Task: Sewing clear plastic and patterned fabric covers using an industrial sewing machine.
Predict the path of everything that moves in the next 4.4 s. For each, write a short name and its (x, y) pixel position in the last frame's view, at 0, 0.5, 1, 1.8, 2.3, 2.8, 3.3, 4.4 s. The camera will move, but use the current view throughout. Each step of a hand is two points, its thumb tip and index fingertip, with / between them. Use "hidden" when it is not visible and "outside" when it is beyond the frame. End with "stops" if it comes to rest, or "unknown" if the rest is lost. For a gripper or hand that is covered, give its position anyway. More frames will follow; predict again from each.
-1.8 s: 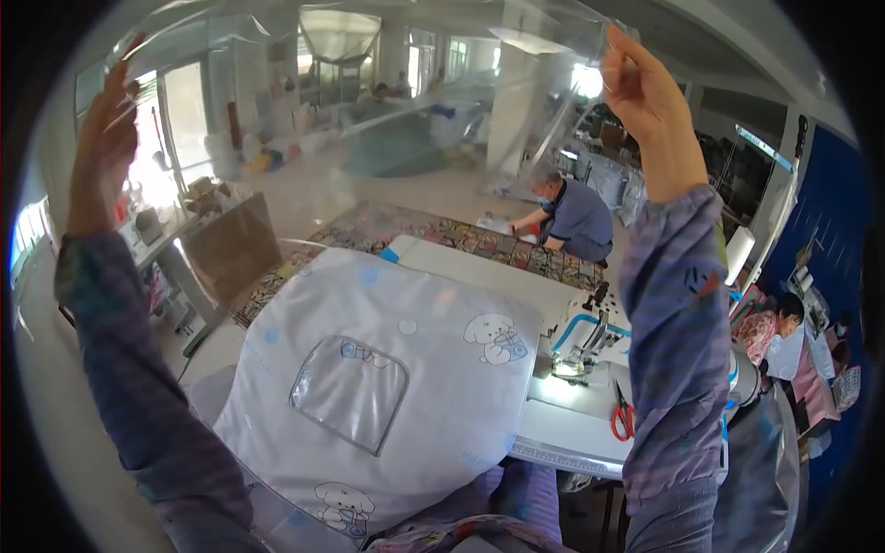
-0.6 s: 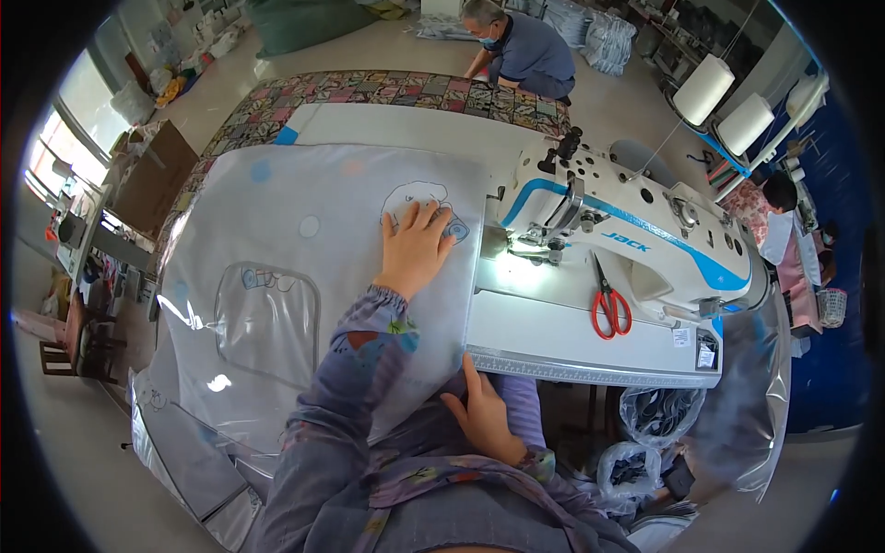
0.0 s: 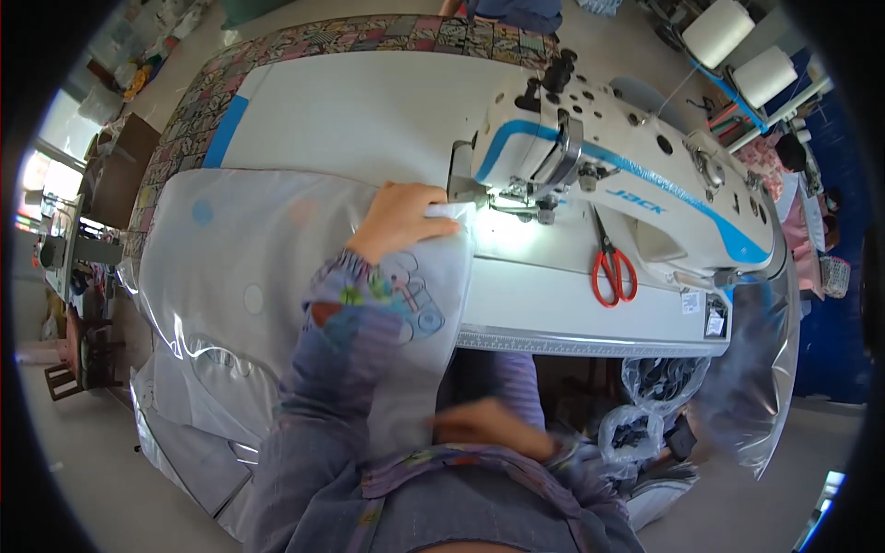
clear plastic sheet: (293, 321) (311, 321) (303, 316) (302, 311) (310, 304) (312, 320) (313, 322) (319, 266)
pale cartoon-print fabric cover: (283, 335) (291, 341) (294, 331) (296, 322) (299, 316) (297, 327) (304, 327) (315, 275)
left hand: (454, 234)/(435, 218) (482, 248)/(470, 227) (482, 211)/(476, 210) (476, 197)/(475, 198) (478, 191)/(473, 184) (470, 256)/(474, 227) (477, 282)/(469, 234) (481, 215)/(473, 179)
right hand: (444, 433)/(427, 414) (482, 252)/(491, 262) (481, 246)/(494, 220) (489, 238)/(497, 216) (552, 208)/(554, 207) (425, 407)/(422, 356) (442, 416)/(445, 365) (477, 317)/(481, 272)

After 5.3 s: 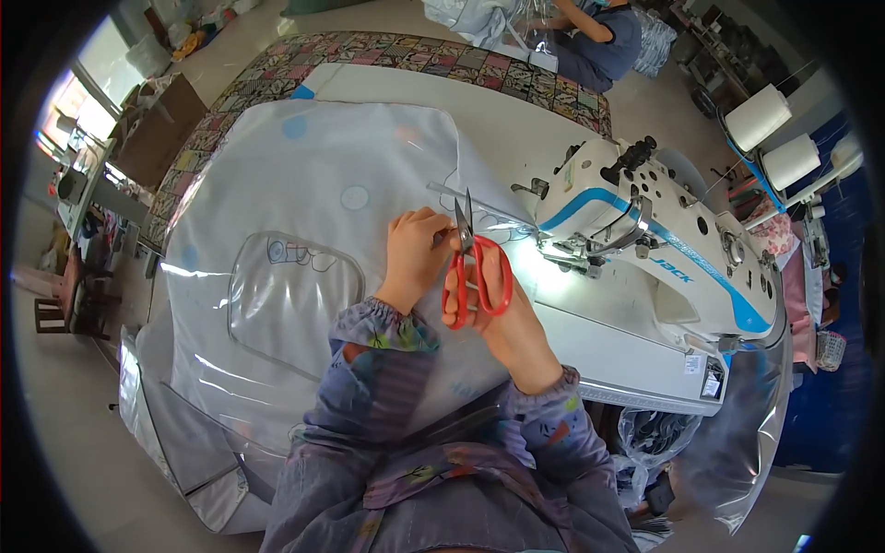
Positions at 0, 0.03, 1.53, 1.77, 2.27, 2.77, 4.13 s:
clear plastic sheet: (332, 270) (330, 267) (593, 407) (626, 419) (626, 419) (544, 376) (371, 335)
pale cartoon-print fabric cover: (332, 283) (331, 281) (367, 290) (383, 298) (383, 298) (379, 294) (352, 316)
red-handled scissors: (470, 257) (468, 254) (615, 318) stops
gray fabric strap: hidden hidden hidden (671, 431) (707, 449) (734, 455) (448, 401)
left hand: (451, 234)/(450, 231) (450, 233)/(449, 230) (474, 212)/(480, 183) (454, 232)/(461, 212) (485, 348)/(497, 328) (483, 370)/(502, 332) (499, 327)/(501, 307)
right hand: (492, 252)/(456, 252) (489, 242)/(452, 246) (644, 432)/(642, 431) (648, 417)/(649, 422) (710, 462)/(713, 457) (738, 469)/(737, 467) (509, 302)/(515, 306)

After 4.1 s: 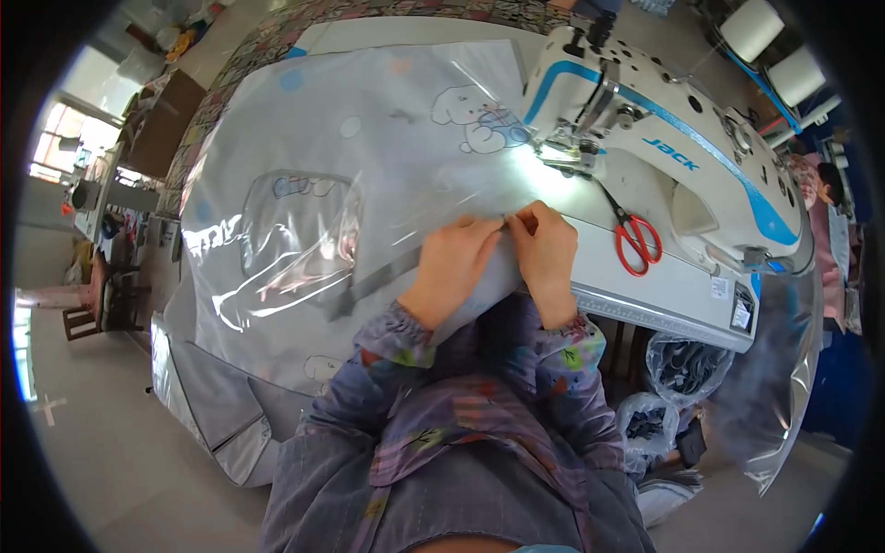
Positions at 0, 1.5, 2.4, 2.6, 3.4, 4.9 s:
clear plastic sheet: (353, 228) (379, 235) (390, 210) (423, 193) (402, 173) (375, 175)
pale cartoon-print fabric cover: (353, 235) (365, 243) (367, 210) (394, 195) (390, 173) (364, 178)
red-handled scissors: (628, 228) (628, 228) (628, 228) (628, 228) (622, 226) (667, 236)
gray fabric strap: (408, 263) (412, 217) (423, 149) stops
left hand: (500, 234)/(501, 213) (509, 261)/(523, 223) (264, 165)/(261, 146) (228, 193)/(222, 182) (287, 227)/(287, 181) (463, 310)/(476, 286)
right hand: (515, 214)/(521, 219) (481, 339)/(492, 292) (477, 321)/(500, 263) (469, 328)/(493, 269) (628, 243)/(644, 231) (436, 325)/(438, 312)

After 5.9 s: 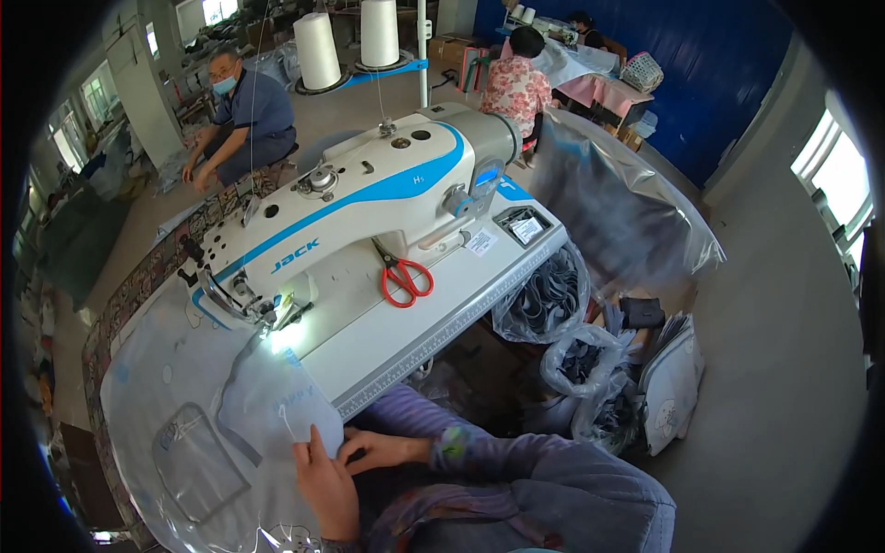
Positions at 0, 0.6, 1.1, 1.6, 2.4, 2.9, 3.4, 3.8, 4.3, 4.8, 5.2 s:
clear plastic sheet: (224, 429) (233, 447) (221, 441) (242, 466) (256, 462) (235, 432) (239, 433) (236, 429) (217, 405) (219, 408) (225, 424)
pale cartoon-print fabric cover: (221, 440) (231, 448) (221, 441) (238, 462) (249, 460) (233, 433) (233, 430) (231, 426) (213, 400) (216, 405) (221, 420)
left hand: (327, 461)/(312, 430) (341, 458)/(324, 427) (344, 460)/(324, 430) (336, 471)/(321, 443) (347, 467)/(331, 429) (334, 438)/(315, 405) (329, 427)/(311, 398) (319, 412)/(306, 385) (314, 404)/(304, 380) (326, 422)/(310, 394) (331, 426)/(316, 395)
right hand: (347, 474)/(339, 469) (351, 484)/(328, 448) (368, 504)/(341, 475) (368, 516)/(340, 466) (371, 503)/(346, 457) (365, 478)/(341, 440) (359, 468)/(335, 438) (347, 458)/(329, 426) (350, 480)/(325, 444) (361, 498)/(335, 459) (379, 508)/(352, 463)

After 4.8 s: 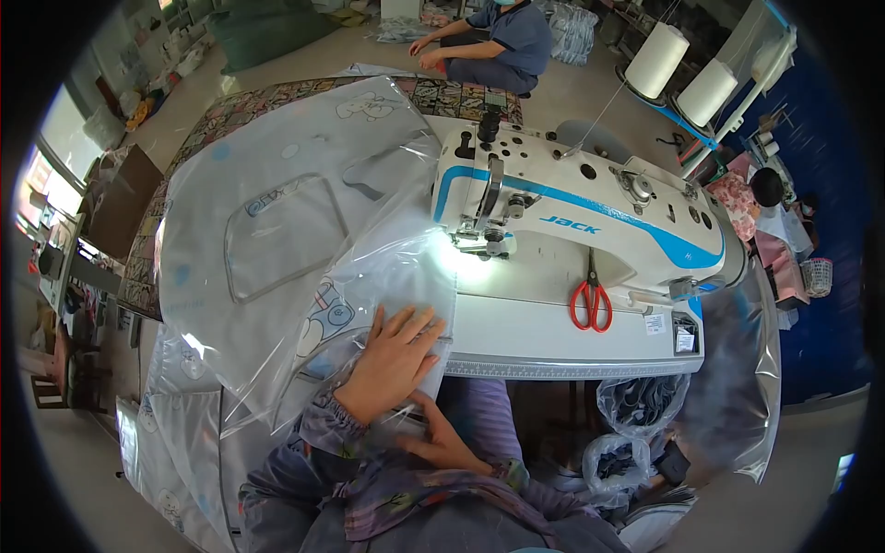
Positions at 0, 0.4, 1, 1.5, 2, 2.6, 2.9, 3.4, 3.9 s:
clear plastic sheet: (332, 263) (324, 281) (331, 262) (330, 250) (327, 250) (326, 230) (322, 242) (316, 251) (295, 239)
pale cartoon-print fabric cover: (332, 259) (326, 276) (333, 255) (332, 242) (330, 240) (326, 230) (321, 249) (316, 248) (325, 267)
left hand: (431, 360)/(439, 326) (435, 367)/(446, 332) (442, 331)/(453, 301) (442, 294)/(455, 270) (448, 299)/(450, 274) (425, 316)/(437, 283) (424, 319)/(436, 286) (436, 326)/(447, 294) (357, 217)/(358, 199)
right hand: (396, 442)/(400, 390) (400, 458)/(410, 404) (403, 424)/(416, 365) (395, 387)/(415, 332) (427, 371)/(435, 333) (390, 430)/(378, 417) (411, 427)/(417, 377) (436, 422)/(442, 372) (429, 400)/(440, 349)

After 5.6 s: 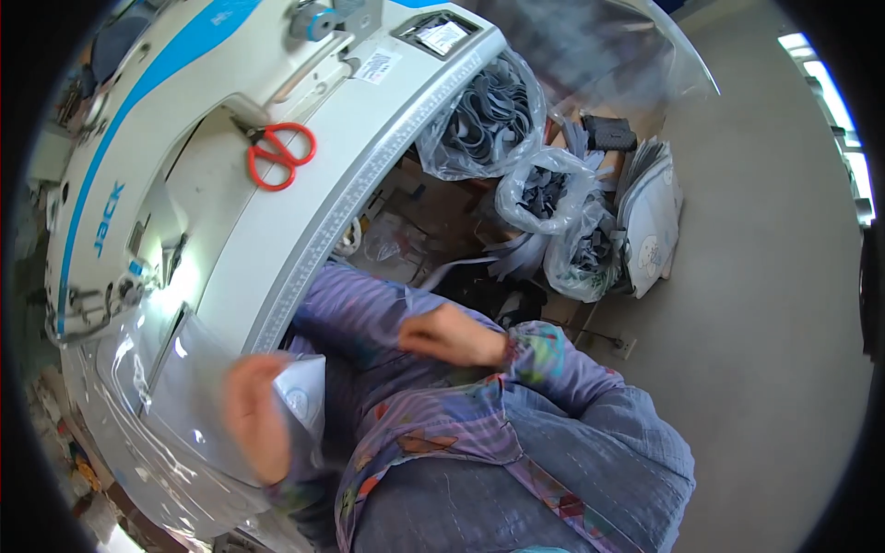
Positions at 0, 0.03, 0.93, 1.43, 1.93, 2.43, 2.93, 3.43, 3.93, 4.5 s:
clear plastic sheet: (145, 422) (145, 422) (145, 422) (145, 422) (144, 451) (136, 486) (138, 451) (140, 437) stops
pale cartoon-print fabric cover: (159, 422) (159, 422) (159, 422) (159, 422) (154, 444) (148, 476) (152, 447) (154, 435) stops
gray fabric strap: (445, 272) (369, 304) (265, 280) (285, 311) (363, 186) (265, 257) (191, 328) (201, 311) (241, 342) hidden
left hand: (260, 379)/(256, 347) (299, 366)/(299, 333) (257, 306)/(250, 294) (229, 318)/(209, 306) (241, 380)/(220, 352) (188, 385)/(176, 369) (187, 375)/(163, 357) (194, 354)/(183, 329) (215, 346)/(197, 316) (217, 337)/(199, 308)
right hand: (429, 316)/(432, 313) (416, 334)/(420, 331) (260, 273)/(258, 270) (296, 261)/(301, 266) (418, 104)/(420, 112) (278, 218)/(266, 217) (185, 314)/(196, 305) (194, 293)/(203, 288) (287, 355)/(274, 322) (286, 388)/(268, 360)

